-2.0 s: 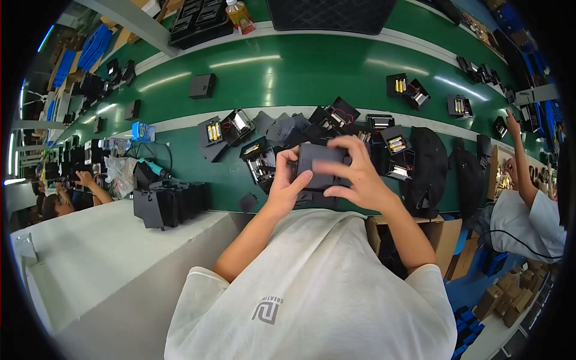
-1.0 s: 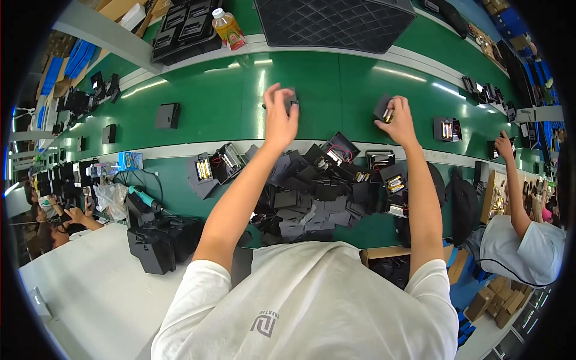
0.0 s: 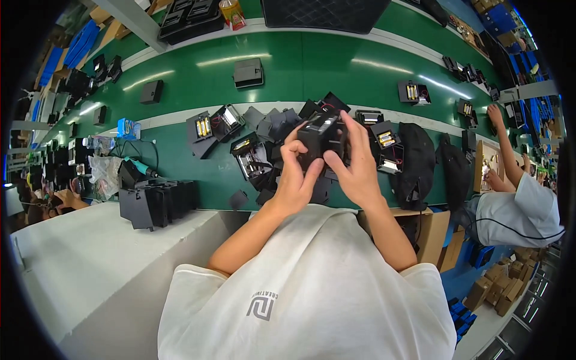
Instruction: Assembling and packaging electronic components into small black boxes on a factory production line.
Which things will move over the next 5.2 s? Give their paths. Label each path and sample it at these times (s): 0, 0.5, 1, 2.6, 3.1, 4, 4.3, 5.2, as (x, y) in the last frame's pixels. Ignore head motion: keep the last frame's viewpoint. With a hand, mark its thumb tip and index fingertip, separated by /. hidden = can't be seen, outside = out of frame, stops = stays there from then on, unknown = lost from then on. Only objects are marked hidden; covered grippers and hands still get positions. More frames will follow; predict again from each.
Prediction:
black plastic battery box: (322, 139) (287, 141) (299, 152) (274, 76) (253, 67) stops
black plastic battery box: (413, 93) (413, 93) (413, 93) (357, 78) (316, 99) (288, 174) (308, 197) (317, 170)
flat black battery cover: hidden hidden hidden hidden hidden hidden (338, 162) (317, 178)
left hand: (314, 161)/(303, 147) (275, 144)/(265, 145) (283, 158)/(275, 153) (266, 79)/(254, 74) (310, 117)/(300, 105) (286, 179)/(274, 152) (299, 197)/(295, 177) (304, 174)/(303, 159)
right hand: (327, 154)/(343, 116) (324, 202)/(322, 188) (338, 182)/(334, 172) (351, 88)/(358, 74) (325, 114)/(338, 92) (330, 182)/(327, 159) (341, 179)/(342, 170) (323, 194)/(320, 184)

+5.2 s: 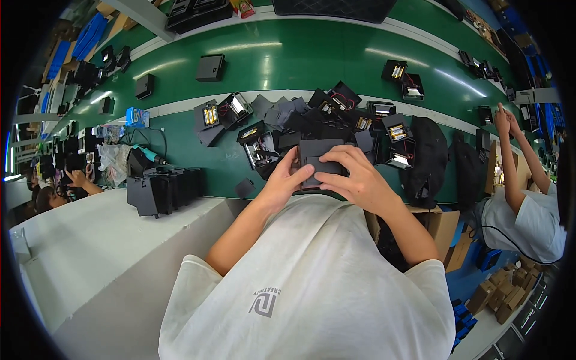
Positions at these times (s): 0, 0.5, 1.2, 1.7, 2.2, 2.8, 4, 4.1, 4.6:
black plastic battery box: (320, 163) (323, 158) (321, 140) (308, 138) (300, 130) (285, 68) (228, 51) stops
black plastic battery box: (403, 78) (403, 78) (403, 78) (403, 78) (403, 78) (324, 53) (305, 113) (311, 115) (314, 128)
flat black battery cover: (321, 171) (328, 172) (326, 171) (322, 165) (318, 164) (290, 90) hidden hidden hidden
left hand: (309, 165)/(309, 150) (315, 173)/(313, 145) (315, 171)/(315, 135) (308, 163)/(308, 131) (309, 161)/(308, 131) (285, 90)/(280, 77) (284, 114)/(308, 112) (288, 123)/(310, 113) (307, 162)/(294, 118)
right hand: (327, 187)/(324, 177) (332, 178)/(331, 153) (331, 174)/(332, 132) (322, 179)/(332, 137) (320, 177)/(324, 137) (315, 79)/(317, 63) (315, 142)/(307, 98) (319, 147)/(318, 100) (320, 145)/(336, 104)

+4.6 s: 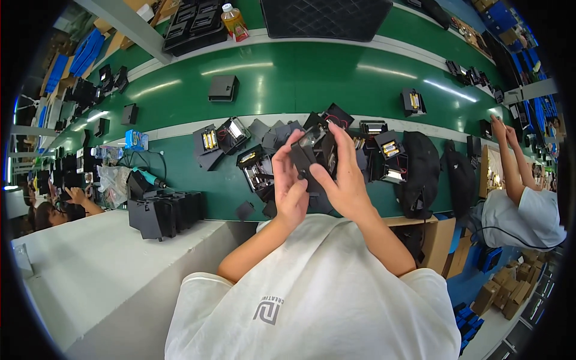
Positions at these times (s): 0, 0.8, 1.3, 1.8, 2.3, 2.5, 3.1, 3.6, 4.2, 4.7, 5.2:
black plastic battery box: (314, 154) (272, 185) (255, 181) (316, 188) (317, 175) (317, 169) (274, 83) (189, 94) stops
black plastic battery box: (413, 103) (413, 103) (413, 103) (413, 103) (413, 103) (413, 103) (335, 89) (289, 123) (312, 161) (301, 192) (212, 209)
flat black battery cover: hidden hidden (328, 187) (316, 196) (316, 186) (317, 184) (275, 92) hidden hidden hidden hidden
flat black battery cover: (245, 211) (245, 211) (245, 211) (245, 211) (245, 211) (245, 211) (245, 211) (245, 211) (245, 211) (245, 211) (257, 204)
left hand: (307, 184)/(293, 143) (255, 181)/(259, 172) (243, 186)/(241, 170) (302, 190)/(302, 167) (309, 191)/(302, 161) (308, 187)/(301, 154) (269, 89)/(264, 86) (274, 94)/(284, 97) (300, 170)/(297, 154) (298, 191)/(289, 176) (204, 205)/(198, 200)
right hand: (319, 167)/(332, 128) (325, 197)/(325, 181) (335, 184)/(334, 176) (327, 212)/(324, 201) (329, 202)/(323, 190) (328, 180)/(327, 149) (328, 104)/(333, 77) (311, 134)/(304, 116) (323, 174)/(330, 151) (311, 201)/(306, 167) (241, 213)/(235, 207)

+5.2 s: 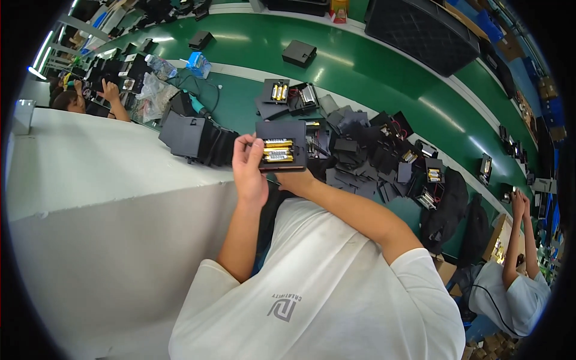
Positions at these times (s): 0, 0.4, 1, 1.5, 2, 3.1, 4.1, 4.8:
black plastic battery box: (282, 145) (285, 140) (384, 147) (426, 129) (377, 72) (381, 54) stops
black plastic battery box: (484, 167) (484, 167) (484, 167) (484, 167) (458, 144) (393, 158) (361, 146) (393, 166)
flat black battery cover: (303, 169) (321, 166) (356, 160) (372, 159) (359, 83) hidden hidden hidden
flat black battery cover: hidden hidden hidden hidden hidden hidden (365, 190) (376, 174)
left hand: (257, 145)/(252, 137) (271, 151)/(263, 140) (345, 173)/(338, 148) (360, 159)/(356, 134) (355, 75)/(348, 69) (356, 161)/(353, 153) (325, 154)/(321, 142) (353, 175)/(351, 159)
right hand: (276, 175)/(273, 166) (292, 176)/(286, 168) (361, 160)/(360, 153) (384, 158)/(390, 138) (449, 152)/(462, 144) (381, 185)/(398, 155) (368, 196)/(367, 185) (383, 187)/(384, 178)

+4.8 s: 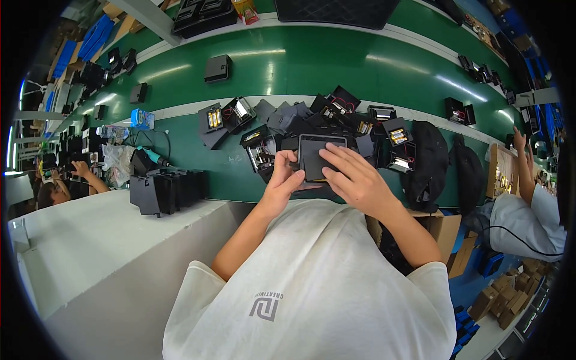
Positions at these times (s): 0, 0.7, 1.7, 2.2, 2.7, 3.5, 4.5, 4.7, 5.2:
black plastic battery box: (322, 158) (322, 159) (327, 162) (323, 161) (321, 166) (301, 80) (260, 59) stops
black plastic battery box: (460, 112) (460, 112) (460, 112) (460, 112) (460, 112) (392, 92) (325, 113) (329, 139) (322, 163)
flat black battery cover: (320, 167) (320, 167) (329, 172) (326, 174) (322, 175) (299, 89) hidden hidden hidden
left hand: (302, 174)/(294, 158) (315, 183)/(300, 161) (307, 170)/(305, 162) (318, 180)/(302, 161) (310, 173)/(296, 162) (296, 90)/(282, 82) (296, 114)/(307, 110) (308, 149)/(306, 134) (304, 161)/(298, 150)
right hand: (332, 177)/(327, 169) (333, 186)/(326, 178) (328, 191)/(332, 138) (331, 194)/(336, 138) (324, 192)/(323, 145) (407, 89)/(418, 86) (342, 160)/(346, 139) (331, 158)/(343, 129) (324, 173)/(320, 136)

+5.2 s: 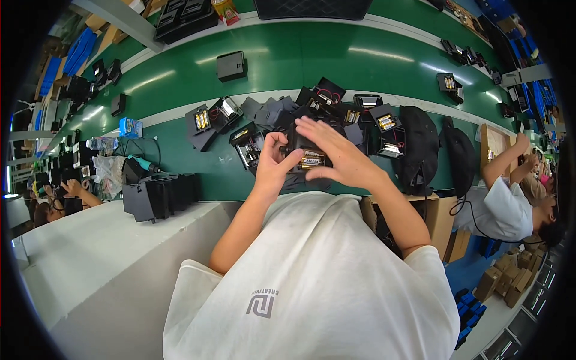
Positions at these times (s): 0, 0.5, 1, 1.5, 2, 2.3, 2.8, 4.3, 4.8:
black plastic battery box: (311, 149) (302, 151) (271, 145) (283, 146) (308, 151) (314, 154) (318, 150) (285, 61) (272, 56)
black plastic battery box: (450, 87) (450, 87) (450, 87) (450, 87) (450, 87) (450, 87) (450, 87) (365, 64) (331, 91)
flat black battery cover: hidden hidden (306, 155) (317, 160) (327, 152) (314, 163) (316, 160) (284, 71) hidden
left hand: (294, 154)/(287, 143) (286, 156)/(275, 146) (253, 147)/(249, 147) (266, 146)/(263, 147) (288, 150)/(285, 152) (297, 156)/(294, 155) (302, 159)/(293, 153) (277, 69)/(270, 65) (298, 91)/(304, 91)
right hand: (314, 164)/(307, 127) (317, 149)/(319, 133) (310, 173)/(308, 164) (322, 170)/(318, 163) (335, 168)/(335, 155) (323, 178)/(320, 167) (325, 175)/(320, 166) (368, 80)/(370, 59) (341, 116)/(334, 82)

